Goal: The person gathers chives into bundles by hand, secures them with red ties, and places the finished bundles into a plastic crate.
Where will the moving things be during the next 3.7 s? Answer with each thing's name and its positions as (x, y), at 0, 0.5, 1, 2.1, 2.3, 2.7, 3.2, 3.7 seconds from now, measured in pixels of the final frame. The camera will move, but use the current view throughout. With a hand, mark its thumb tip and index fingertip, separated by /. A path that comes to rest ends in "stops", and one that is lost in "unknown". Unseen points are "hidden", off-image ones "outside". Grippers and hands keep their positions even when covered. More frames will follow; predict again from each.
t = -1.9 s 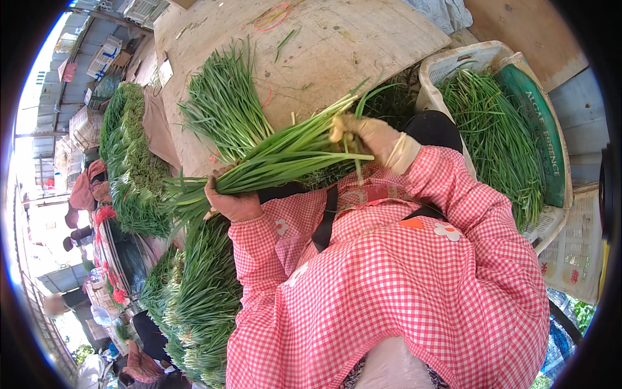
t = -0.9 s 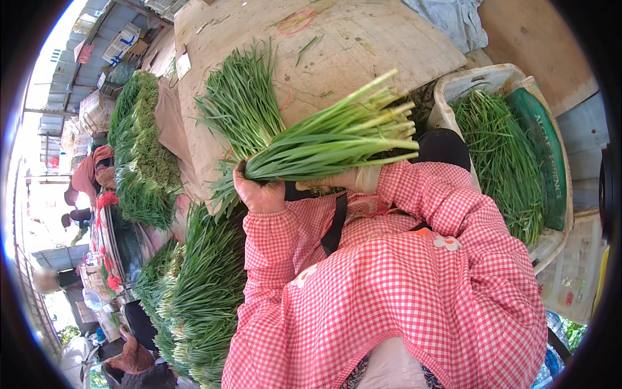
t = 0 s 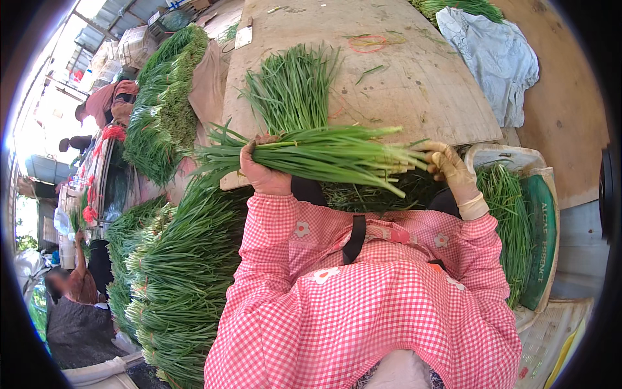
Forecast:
bunch of green chives: (309, 156) (310, 161) (309, 160) (311, 160) (315, 159) (306, 158) (321, 164) (307, 158)
left hand: (253, 141)/(261, 139) (254, 144)/(259, 144) (258, 137)/(262, 137) (262, 132)/(267, 135) (255, 134)/(260, 138) (240, 142)/(245, 148) (252, 142)/(256, 144) (238, 148)/(243, 151)
right hand: (434, 159)/(428, 151) (437, 167)/(431, 167) (398, 202)/(405, 197) (401, 169)/(392, 163) (371, 206)/(372, 184) (408, 192)/(407, 186) (363, 173)/(367, 160) (394, 202)/(391, 197)

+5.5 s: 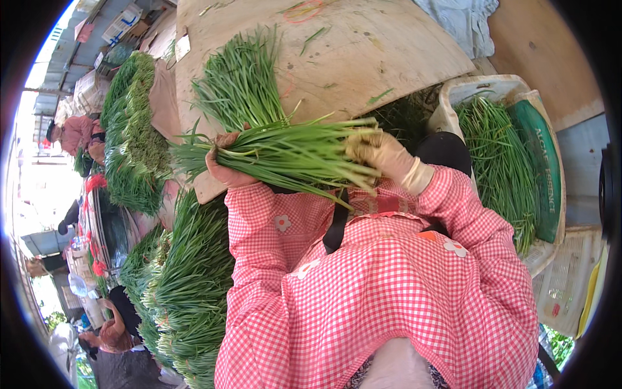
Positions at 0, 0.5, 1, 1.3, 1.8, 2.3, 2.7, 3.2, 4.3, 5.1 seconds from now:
bunch of green chives: (280, 156) (285, 141) (289, 138) (284, 146) (277, 144) (269, 149) (272, 149) (269, 149) (272, 149) (264, 134)
left hand: (215, 144)/(221, 145) (217, 153)/(226, 143) (219, 153)/(228, 145) (219, 147)/(223, 147) (211, 147)/(218, 149) (200, 161)/(205, 162) (200, 161)/(206, 162) (200, 163)/(204, 163) (192, 143)/(199, 144) (173, 111)/(183, 110)
right hand: (350, 157)/(345, 153) (396, 123)/(389, 130) (364, 144)/(356, 151) (403, 122)/(396, 114) (341, 199)/(345, 188) (370, 160)/(360, 164) (363, 143)/(357, 163) (346, 185)/(341, 189) (359, 177)/(340, 170) (372, 119)/(373, 71)

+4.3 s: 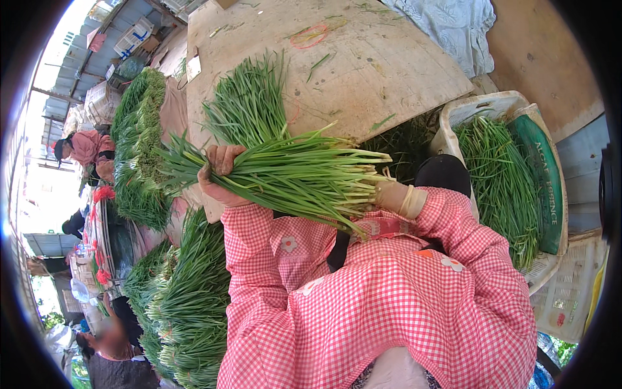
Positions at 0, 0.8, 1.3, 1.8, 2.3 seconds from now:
bunch of green chives: (280, 173) (273, 161) (272, 168) (262, 187) (258, 171)
left hand: (206, 166)/(211, 167) (190, 137)/(199, 136) (201, 135)/(214, 135) (211, 180)/(219, 172) (183, 155)/(189, 155)
right hand: (363, 200)/(344, 194) (374, 145)/(373, 99) (363, 174)/(359, 163) (368, 172)/(366, 169) (399, 156)/(396, 161)

